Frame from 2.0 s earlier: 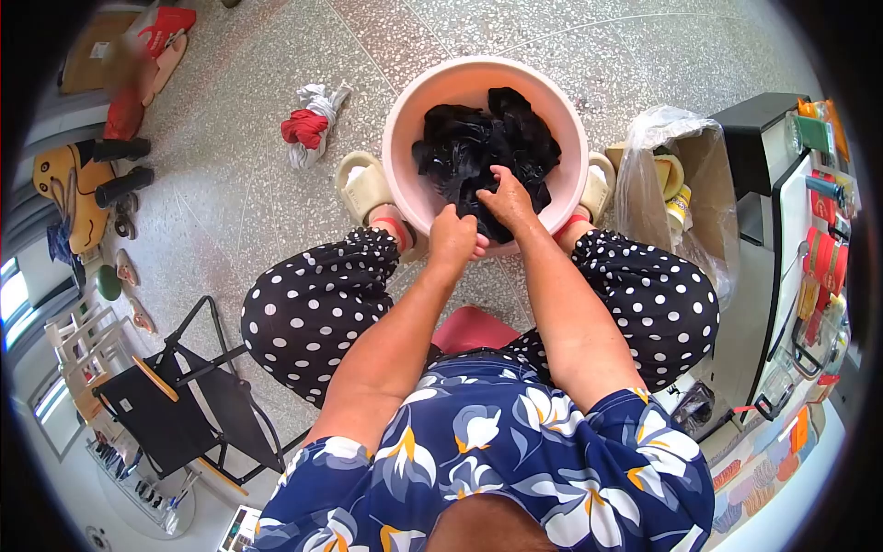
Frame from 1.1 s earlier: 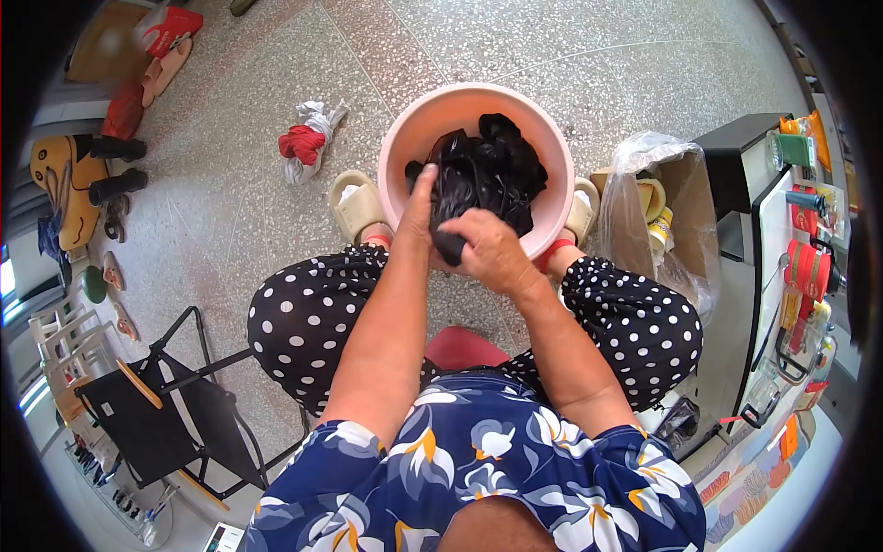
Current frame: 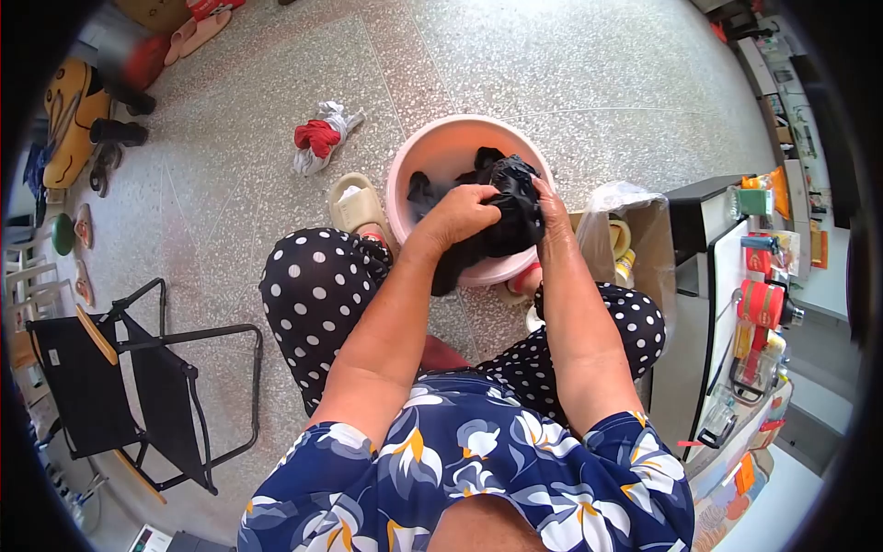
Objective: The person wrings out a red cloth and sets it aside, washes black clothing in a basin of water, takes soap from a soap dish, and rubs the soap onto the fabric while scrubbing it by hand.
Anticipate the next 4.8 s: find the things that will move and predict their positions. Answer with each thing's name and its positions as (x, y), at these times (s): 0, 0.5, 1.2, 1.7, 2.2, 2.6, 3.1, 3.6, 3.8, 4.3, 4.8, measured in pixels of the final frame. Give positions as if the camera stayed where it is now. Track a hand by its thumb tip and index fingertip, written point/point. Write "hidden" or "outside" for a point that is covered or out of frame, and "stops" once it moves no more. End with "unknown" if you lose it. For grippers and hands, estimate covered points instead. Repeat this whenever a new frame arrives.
wet black garment: (497, 210) (483, 208) (476, 183) (479, 199) (467, 226) (473, 208) (474, 184) (474, 183) (475, 193) (470, 213) (471, 184)
left hand: (491, 212)/(506, 207) (460, 208)/(453, 197) (415, 167)/(417, 155) (458, 176)/(450, 151) (454, 210)/(455, 181) (440, 205)/(436, 191) (437, 164)/(442, 151) (434, 171)/(436, 152) (457, 180)/(457, 152) (463, 194)/(461, 173) (518, 192)/(514, 185)
right hand: (529, 176)/(517, 172) (540, 209)/(539, 205) (526, 189)/(524, 186) (496, 181)/(505, 155) (487, 205)/(491, 199) (512, 189)/(511, 189) (489, 177)/(495, 154) (515, 192)/(523, 175) (496, 179)/(506, 157) (477, 176)/(481, 167) (521, 155)/(505, 159)

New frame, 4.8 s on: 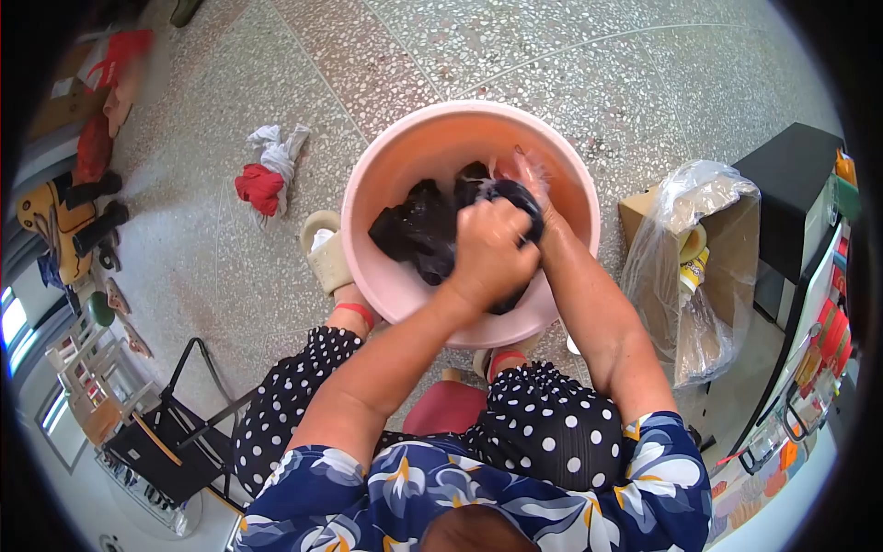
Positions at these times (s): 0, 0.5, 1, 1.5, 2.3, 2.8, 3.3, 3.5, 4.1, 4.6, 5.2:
wet black garment: (455, 232) (468, 242) (471, 242) (469, 243) (480, 312) (467, 312) (447, 338) (451, 336) (469, 315) (468, 302) (467, 315)
left hand: (531, 242)/(522, 233) (474, 192)/(461, 205) (477, 210)/(466, 220) (419, 201)/(412, 206) (393, 357)/(387, 289) (391, 314)/(409, 293) (390, 368)/(387, 324) (395, 366)/(388, 325) (453, 349)/(454, 322) (456, 360)/(468, 342) (442, 338)/(466, 328)
right hand: (537, 149)/(511, 163) (487, 202)/(476, 206) (493, 220)/(476, 225) (512, 199)/(502, 207) (545, 240)/(543, 207) (578, 297)/(573, 263) (442, 360)/(448, 341) (467, 353)/(471, 329) (524, 333)/(496, 318) (480, 328)/(486, 308) (506, 331)/(498, 324)

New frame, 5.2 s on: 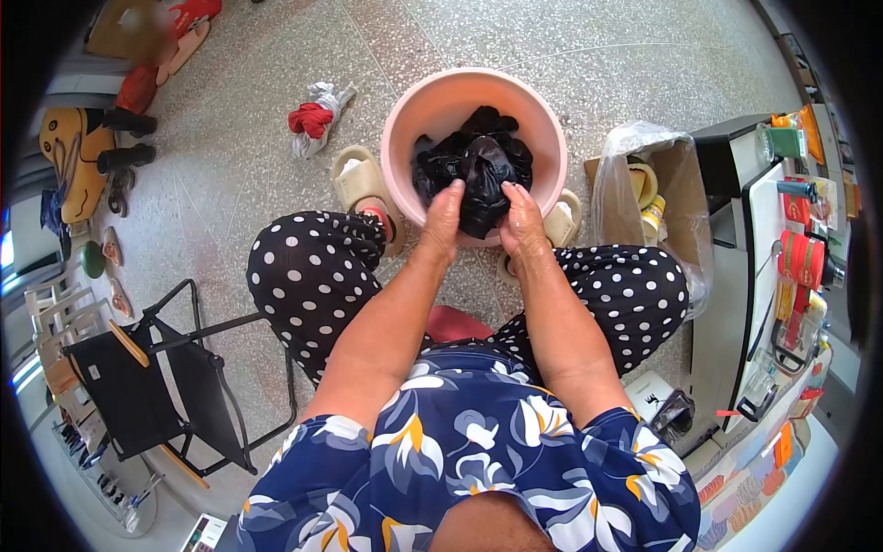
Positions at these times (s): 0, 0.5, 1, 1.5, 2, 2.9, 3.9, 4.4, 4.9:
wet black garment: (477, 168) (474, 172) (474, 170) (482, 164) (483, 172) (481, 180) (494, 154) (476, 199) (484, 172)
left hand: (459, 181)/(475, 187) (497, 226)/(499, 226) (434, 154)/(450, 165) (463, 149)/(474, 157) (477, 159)/(492, 153) (436, 177)/(436, 171) (404, 113)/(423, 107) (437, 211)/(431, 206) (402, 146)/(430, 142)
right hand: (505, 181)/(499, 179) (496, 198)/(521, 182) (469, 233)/(459, 227) (452, 260)/(443, 255) (517, 149)/(508, 148) (530, 181)/(524, 182) (599, 143)/(567, 126) (520, 203)/(516, 204) (554, 165)/(546, 153)

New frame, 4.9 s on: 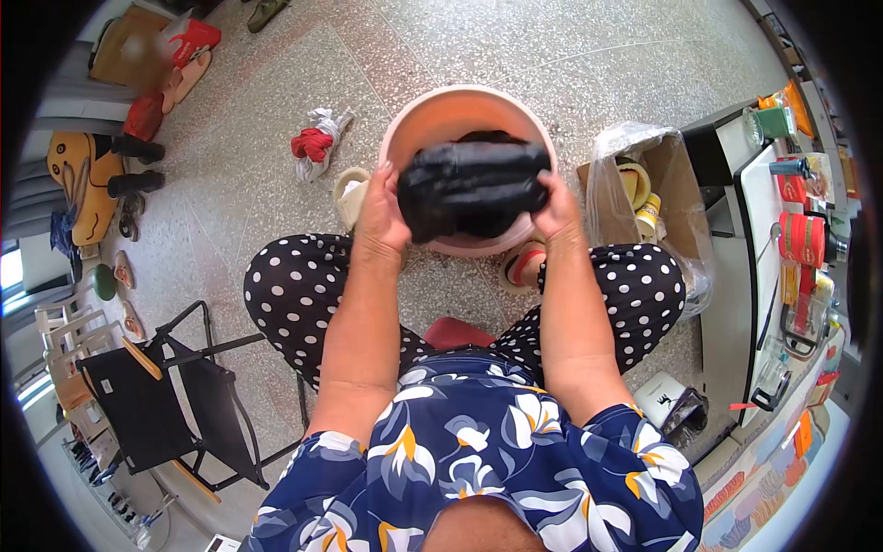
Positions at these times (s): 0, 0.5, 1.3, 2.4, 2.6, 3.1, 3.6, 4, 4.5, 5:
wet black garment: (472, 182) (468, 209) (475, 163) (483, 184) (487, 181) (499, 192) (546, 200) (570, 187) (583, 180) hidden
left hand: (393, 163)/(419, 158) (467, 242)/(469, 246) (399, 137)/(400, 126) (477, 210)/(477, 212) (479, 214)/(480, 216) (508, 202)/(509, 202) (552, 218)/(553, 207) (573, 200)/(577, 185) (590, 199)/(592, 178) unknown
right hand: (540, 170)/(532, 160) (521, 206)/(515, 208) (547, 127)/(536, 114) (461, 239)/(459, 231) (452, 243)/(446, 234) (756, 292)/(749, 271) (573, 294)/(582, 289) (567, 284)/(581, 270) (567, 281)/(577, 271) (566, 278)/(574, 271)

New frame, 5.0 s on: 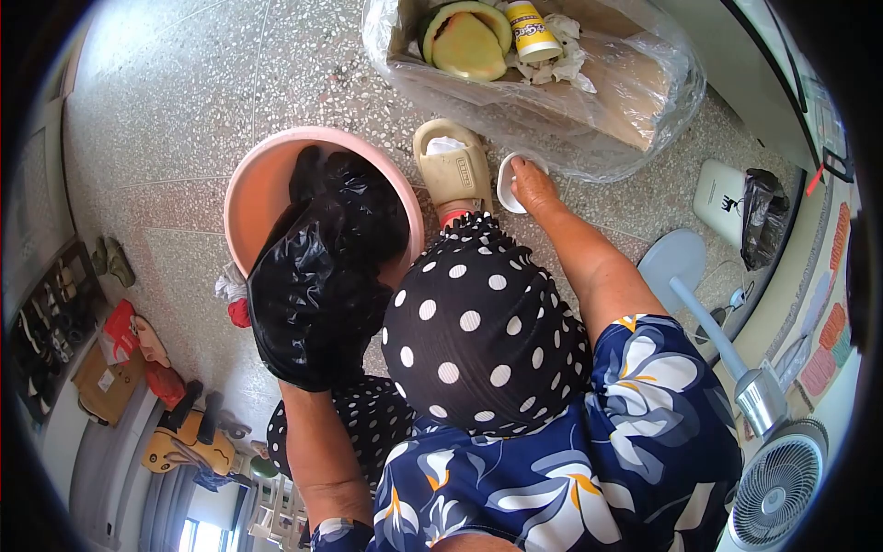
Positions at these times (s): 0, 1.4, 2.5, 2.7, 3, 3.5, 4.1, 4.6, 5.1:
wet black garment: hidden hidden (318, 272) (315, 272) (313, 272) (313, 276) (283, 415) (290, 436) (288, 367)
small pale piece of soap: (513, 177) hidden hidden hidden hidden (522, 188) (591, 335) (295, 365) hidden
right hand: (516, 184)/(517, 167) (504, 194)/(514, 184) (512, 187)/(513, 188) (510, 187)/(515, 187) (506, 190)/(510, 188) (519, 190)/(521, 194) (628, 438)/(544, 458) (205, 391)/(190, 376) (236, 382)/(225, 364)

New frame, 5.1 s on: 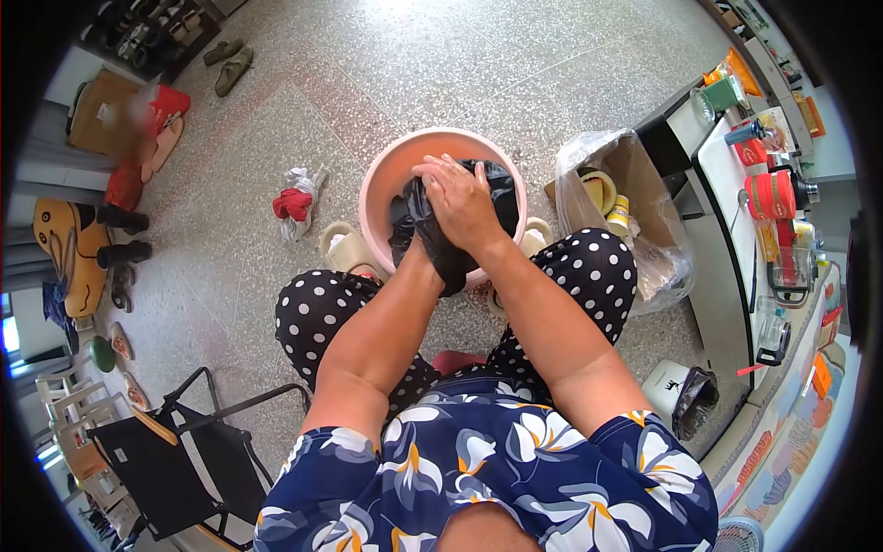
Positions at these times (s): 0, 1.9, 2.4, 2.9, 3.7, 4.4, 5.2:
wet black garment: (455, 218) (454, 200) (439, 199) (438, 213) (455, 226) (441, 239) (438, 228)
small pale piece of soap: hidden hidden hidden (481, 195) (508, 197) (484, 222) (451, 258)
left hand: (456, 176)/(449, 162) (446, 193)/(437, 184) (409, 178)/(406, 170) (446, 183)/(459, 178) (458, 184)/(483, 181) (448, 190)/(476, 201) (469, 207)/(474, 204)
right hand: (432, 180)/(426, 168) (424, 214)/(418, 209) (416, 229)/(427, 220) (471, 190)/(469, 188) (500, 171)/(494, 165) (484, 191)/(466, 203) (452, 259)/(459, 257)

